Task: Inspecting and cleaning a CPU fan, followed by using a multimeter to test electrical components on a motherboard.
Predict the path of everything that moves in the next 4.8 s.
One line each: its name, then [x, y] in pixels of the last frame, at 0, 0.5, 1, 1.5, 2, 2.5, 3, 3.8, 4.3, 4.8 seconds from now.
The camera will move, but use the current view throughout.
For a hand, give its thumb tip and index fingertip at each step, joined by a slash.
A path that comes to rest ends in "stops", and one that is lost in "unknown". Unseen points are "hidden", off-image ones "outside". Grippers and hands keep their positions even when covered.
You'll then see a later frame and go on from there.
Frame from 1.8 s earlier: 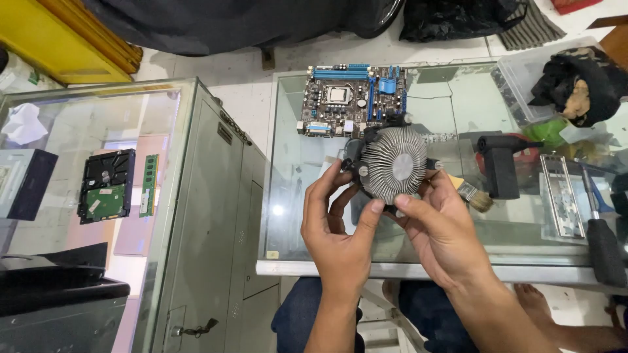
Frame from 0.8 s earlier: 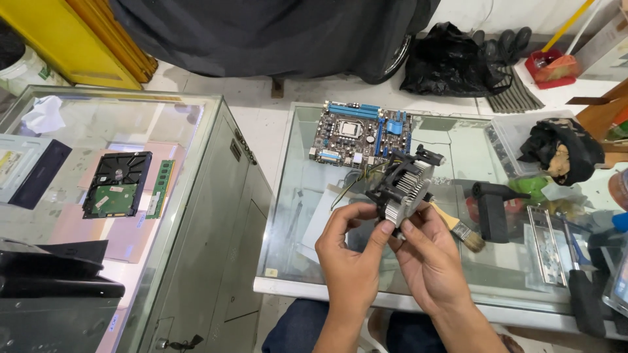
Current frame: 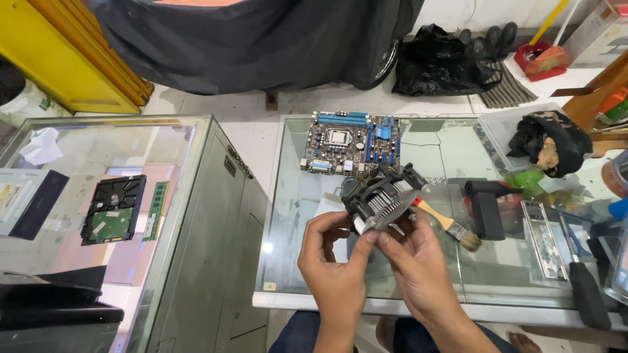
CPU cooler with black fan and finned heatsink: [381, 200] [380, 208] [388, 209] [388, 212] [389, 212] [359, 229] [377, 216] [383, 235] [386, 250] [410, 231]
left hand: [370, 229]/[349, 215] [376, 230]/[360, 218] [387, 232]/[372, 220] [384, 234]/[372, 223] [385, 236]/[373, 225] [354, 229]/[337, 212] [349, 222]/[342, 206] [392, 279]/[377, 208] [403, 300]/[370, 201] [399, 286]/[376, 204]
right hand: [382, 236]/[390, 203] [383, 237]/[415, 183] [388, 229]/[408, 185] [390, 232]/[405, 189] [391, 232]/[407, 190] [379, 249]/[386, 193] [376, 243]/[401, 194] [393, 274]/[401, 219] [407, 281]/[407, 226] [436, 256]/[442, 201]

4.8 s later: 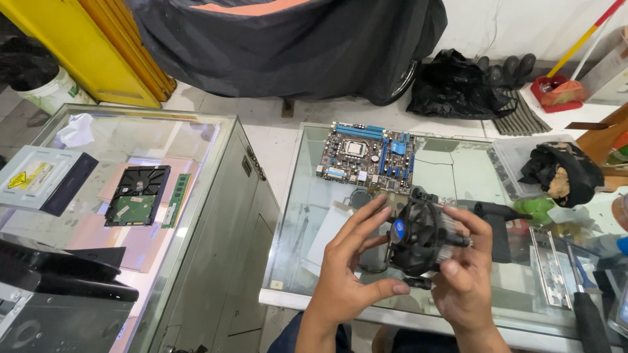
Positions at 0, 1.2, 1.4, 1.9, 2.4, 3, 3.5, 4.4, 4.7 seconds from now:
CPU cooler with black fan and finned heatsink: [420, 238] [388, 261] [390, 260] [385, 246] [388, 241] [389, 243] [387, 243] [399, 241] [394, 241]
left hand: [409, 285]/[392, 208] [367, 263]/[380, 227] [371, 262]/[363, 247] [371, 261]/[367, 247] [368, 260]/[365, 248] [386, 268]/[369, 250] [383, 269]/[370, 253] [399, 282]/[367, 206] [394, 268]/[365, 206]
right hand: [444, 263]/[453, 213] [393, 298]/[404, 256] [393, 293]/[396, 263] [386, 285]/[416, 262] [382, 279]/[402, 267] [379, 276]/[385, 255] [384, 276]/[387, 265] [414, 259]/[430, 207] [416, 248]/[410, 207]

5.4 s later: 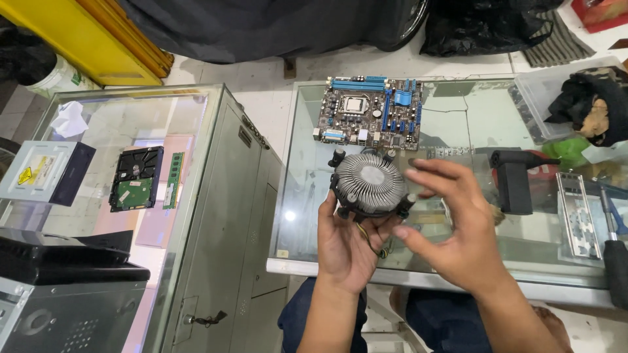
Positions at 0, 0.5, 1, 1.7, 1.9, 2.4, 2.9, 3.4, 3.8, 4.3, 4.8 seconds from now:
CPU cooler with black fan and finned heatsink: [370, 184] [382, 192] [372, 192] [381, 198] [378, 196] [383, 212] [391, 208] [397, 208] [398, 200] [394, 199] [365, 209]
left hand: [333, 194]/[368, 181] [349, 204]/[379, 191] [357, 211]/[338, 179] [392, 222]/[328, 180] [393, 224]/[322, 178] [403, 237]/[328, 201] [405, 232]/[346, 201] [401, 247]/[370, 246] [411, 229]/[358, 233] [348, 216]/[362, 179] [349, 266]/[313, 156]
right hand: [397, 226]/[411, 174] [398, 220]/[400, 206] [400, 231]/[411, 201] [402, 226]/[412, 211] [402, 228]/[411, 212] [396, 244]/[444, 202] [409, 232]/[418, 213] [399, 238]/[435, 202] [403, 237]/[443, 199] [401, 242]/[437, 210] [403, 265]/[414, 213]

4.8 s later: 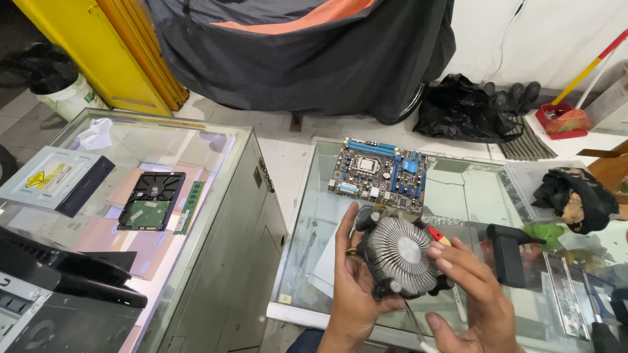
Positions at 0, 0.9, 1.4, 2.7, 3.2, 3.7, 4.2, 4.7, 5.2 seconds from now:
left hand: [402, 302]/[354, 202] [421, 281]/[361, 215] [427, 287]/[364, 216] [423, 273]/[341, 237] [423, 275]/[345, 239] [426, 276]/[339, 232] [410, 275]/[330, 208] [421, 278]/[341, 212] [426, 284]/[338, 212]
right hand: [430, 314]/[443, 265] [439, 275]/[415, 232] [449, 253]/[425, 229] [496, 294]/[456, 257] [488, 296]/[458, 245] [506, 288]/[466, 259] [428, 274]/[435, 257] [434, 274]/[438, 263] [444, 272]/[443, 267]

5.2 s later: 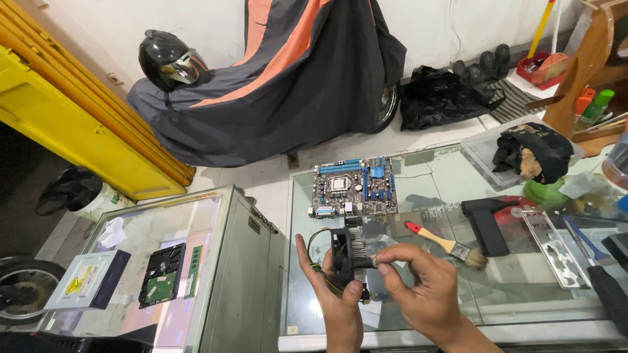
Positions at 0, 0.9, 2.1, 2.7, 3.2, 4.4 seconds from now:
CPU cooler with black fan and finned heatsink: [348, 258] [359, 267] [359, 263] [351, 243] [371, 266] [395, 274]
left hand: [357, 280]/[296, 238] [355, 297]/[320, 229] [361, 295]/[306, 232] [322, 262]/[355, 240] [393, 307]/[323, 246] [331, 267]/[338, 273]
right hand: [383, 264]/[382, 260] [398, 244]/[399, 240] [408, 233]/[396, 223] [405, 231]/[390, 230] [432, 307]/[436, 291] outside

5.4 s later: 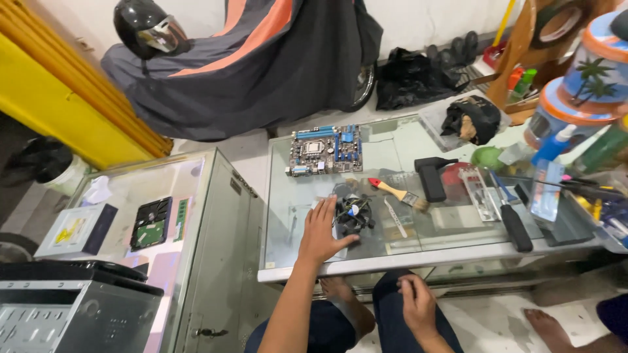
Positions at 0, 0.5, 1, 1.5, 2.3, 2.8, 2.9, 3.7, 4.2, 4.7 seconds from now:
CPU cooler with black fan and finned heatsink: [353, 214] [343, 213] [340, 214] [338, 216] [253, 243] [250, 246] [251, 245] [244, 248] [250, 246] [250, 245]
wooden paintbrush with red-tipped handle: [399, 194] [399, 194] [395, 187] [402, 213] [384, 184] [397, 195] [385, 204] [292, 248] [334, 252] [308, 200]
left hand: [358, 236]/[336, 197] [352, 234]/[325, 202] [352, 236]/[322, 195] [350, 243]/[322, 197] [273, 241]/[229, 241] [272, 239]/[226, 248] stops
right hand: [407, 282]/[401, 281] [404, 242]/[404, 234] [402, 196]/[403, 190] [397, 217]/[403, 218] [378, 179]/[382, 186] [396, 198]/[399, 195] [383, 206]/[388, 206] [293, 254]/[295, 249] [337, 258]/[338, 252] [306, 201]/[307, 206]

